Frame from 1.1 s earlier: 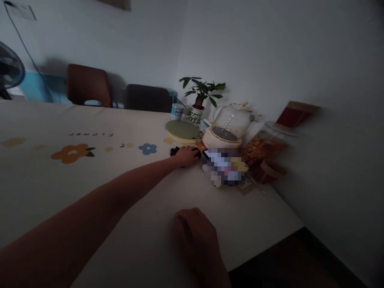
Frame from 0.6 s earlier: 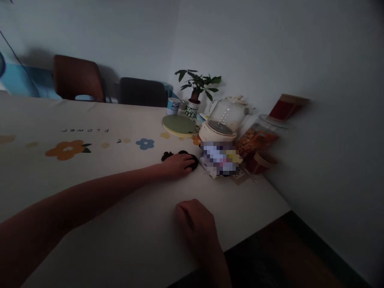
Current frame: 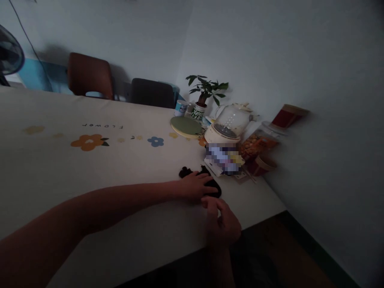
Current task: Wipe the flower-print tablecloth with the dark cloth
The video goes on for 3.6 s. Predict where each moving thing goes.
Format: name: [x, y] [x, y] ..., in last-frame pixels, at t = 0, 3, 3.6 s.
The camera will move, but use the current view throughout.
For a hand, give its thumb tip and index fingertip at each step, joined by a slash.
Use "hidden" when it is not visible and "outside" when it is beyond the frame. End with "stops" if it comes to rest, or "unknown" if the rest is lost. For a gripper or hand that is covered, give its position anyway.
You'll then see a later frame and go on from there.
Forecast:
dark cloth: [202, 181] outside outside
left hand: [209, 200]/[217, 192] outside outside

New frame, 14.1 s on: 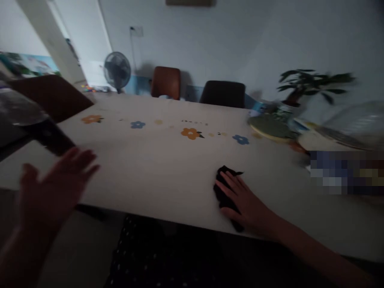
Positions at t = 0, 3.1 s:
dark cloth: [228, 192] [241, 182]
left hand: [29, 158]/[76, 148] [228, 181]/[228, 163]
right hand: [220, 209]/[213, 182] [238, 167]/[233, 159]

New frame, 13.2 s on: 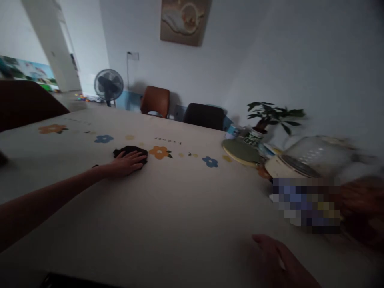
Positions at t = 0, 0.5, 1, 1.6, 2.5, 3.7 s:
dark cloth: [131, 155] [218, 177] [241, 177] [281, 235] [270, 238] [62, 138]
left hand: [143, 164]/[146, 157] [236, 193]/[235, 179] [262, 192]/[259, 184] [314, 278]/[316, 260] outside/[308, 280] [86, 138]/[79, 132]

